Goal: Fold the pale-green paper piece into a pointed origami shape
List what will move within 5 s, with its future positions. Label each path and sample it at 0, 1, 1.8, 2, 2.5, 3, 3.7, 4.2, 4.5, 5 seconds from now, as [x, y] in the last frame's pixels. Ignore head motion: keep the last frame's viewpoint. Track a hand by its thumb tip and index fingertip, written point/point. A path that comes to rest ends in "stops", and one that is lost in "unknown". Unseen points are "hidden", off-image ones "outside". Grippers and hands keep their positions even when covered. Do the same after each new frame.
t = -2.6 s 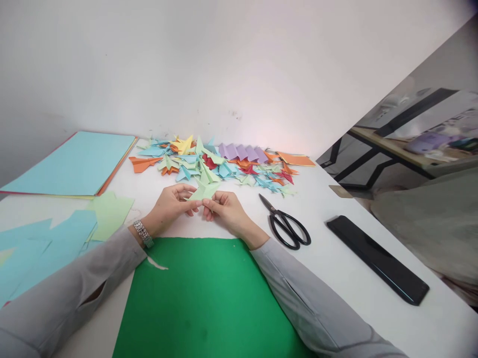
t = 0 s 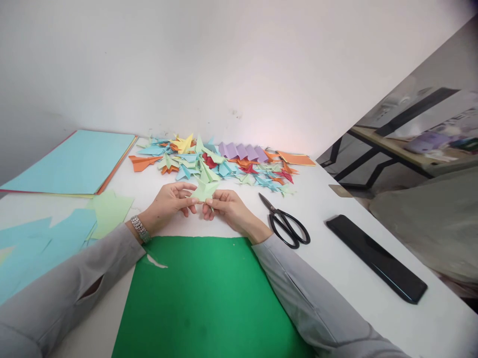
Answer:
left hand: [202, 201]/[198, 190] [207, 207]/[197, 192] [203, 201]/[198, 187] [204, 203]/[198, 187] [201, 199]/[200, 189] [199, 194]/[199, 188] [202, 196]/[198, 192] [205, 198]/[197, 200] [206, 201]/[197, 201] [201, 195]/[190, 191]
right hand: [204, 200]/[206, 208] [200, 202]/[202, 209] [202, 198]/[209, 205] [199, 201]/[205, 208] [202, 198]/[206, 204] [206, 192]/[210, 202] [206, 190]/[212, 202] [208, 188]/[209, 202] [206, 190]/[209, 203] [208, 190]/[211, 197]

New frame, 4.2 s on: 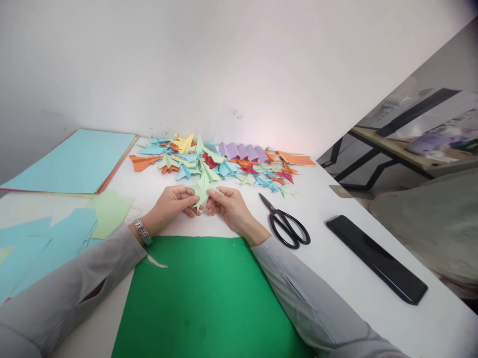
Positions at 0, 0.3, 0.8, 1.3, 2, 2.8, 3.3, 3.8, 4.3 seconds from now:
left hand: [206, 199]/[197, 201] [207, 202]/[197, 202] [201, 196]/[191, 191] [198, 201]/[205, 197] [196, 202]/[202, 200] [200, 200]/[203, 199] [204, 199]/[201, 201] [206, 199]/[201, 202] [208, 207]/[191, 205]
right hand: [209, 189]/[209, 203] [206, 190]/[209, 204] [208, 190]/[212, 197] [206, 192]/[210, 198] [203, 201]/[204, 194] [205, 201]/[207, 194] [203, 201]/[206, 195] [202, 201]/[204, 197] [202, 202]/[206, 199]

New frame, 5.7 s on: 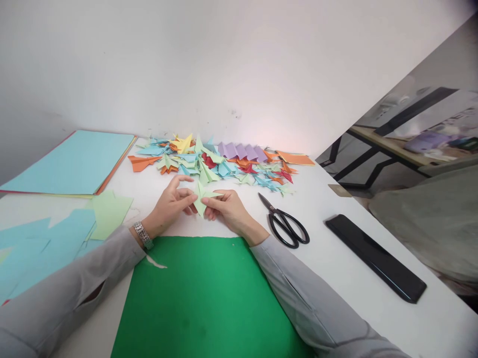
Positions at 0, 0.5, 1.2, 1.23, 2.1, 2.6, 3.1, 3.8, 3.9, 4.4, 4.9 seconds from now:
left hand: [199, 193]/[192, 182] [202, 201]/[199, 192] [202, 196]/[201, 198] [202, 196]/[201, 198] [204, 197]/[194, 197] stops
right hand: [201, 198]/[207, 206] [207, 193]/[208, 193] [201, 198]/[204, 199] [201, 197]/[204, 199] [199, 197]/[208, 199] [199, 198]/[209, 199] [199, 197]/[210, 200] [200, 196]/[210, 198] [201, 196]/[211, 198] [200, 196]/[210, 198] [200, 192]/[205, 202]

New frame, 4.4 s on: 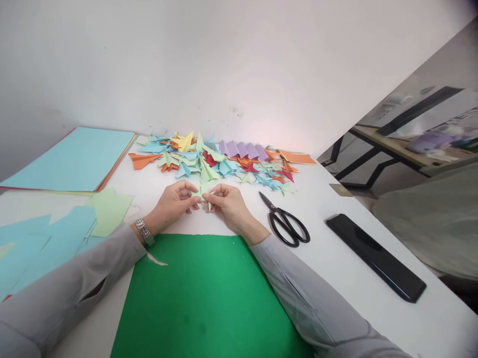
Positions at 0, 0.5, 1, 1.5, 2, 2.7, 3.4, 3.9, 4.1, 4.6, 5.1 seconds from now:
left hand: [204, 198]/[197, 192] [206, 198]/[195, 192] [206, 201]/[197, 192] [205, 201]/[198, 193] [208, 207]/[194, 199] [205, 205]/[183, 200] [206, 208]/[186, 202] [204, 203]/[185, 200] [203, 201]/[186, 199] [206, 205]/[185, 198] [208, 207]/[187, 200]
right hand: [201, 194]/[211, 197] [201, 190]/[206, 200] [199, 195]/[206, 206] [199, 194]/[206, 206] [196, 200]/[205, 211] [199, 196]/[205, 210] [198, 202]/[204, 213] [203, 191]/[206, 211] [204, 191]/[205, 209] [200, 195]/[203, 213] [198, 197]/[201, 215]

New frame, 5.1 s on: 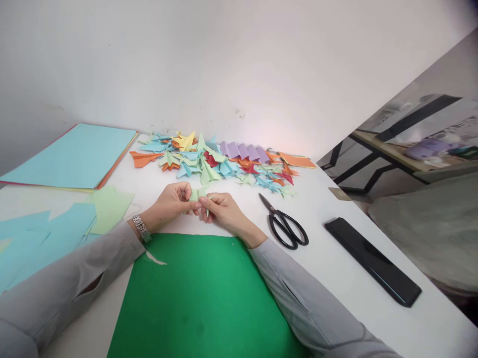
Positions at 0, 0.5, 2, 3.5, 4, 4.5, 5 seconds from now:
left hand: [208, 207]/[187, 199] [204, 194]/[190, 192] [201, 193]/[200, 193] [203, 195]/[197, 196] [204, 195]/[197, 192] [201, 196]/[197, 196] [203, 196]/[197, 196]
right hand: [198, 197]/[201, 214] [205, 188]/[204, 207] [198, 200]/[200, 197] [199, 195]/[201, 195] stops

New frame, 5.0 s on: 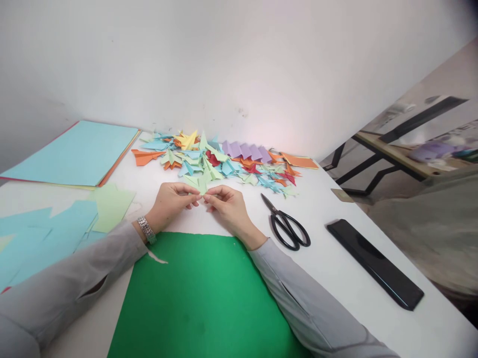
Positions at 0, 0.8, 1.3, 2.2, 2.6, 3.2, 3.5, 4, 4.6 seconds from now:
left hand: [206, 196]/[200, 195] [207, 196]/[200, 194] [207, 198]/[199, 194] [208, 198]/[198, 194] [206, 195]/[194, 193] [201, 195]/[195, 189] [201, 192]/[191, 187] [209, 200]/[189, 188] [208, 198]/[193, 189]

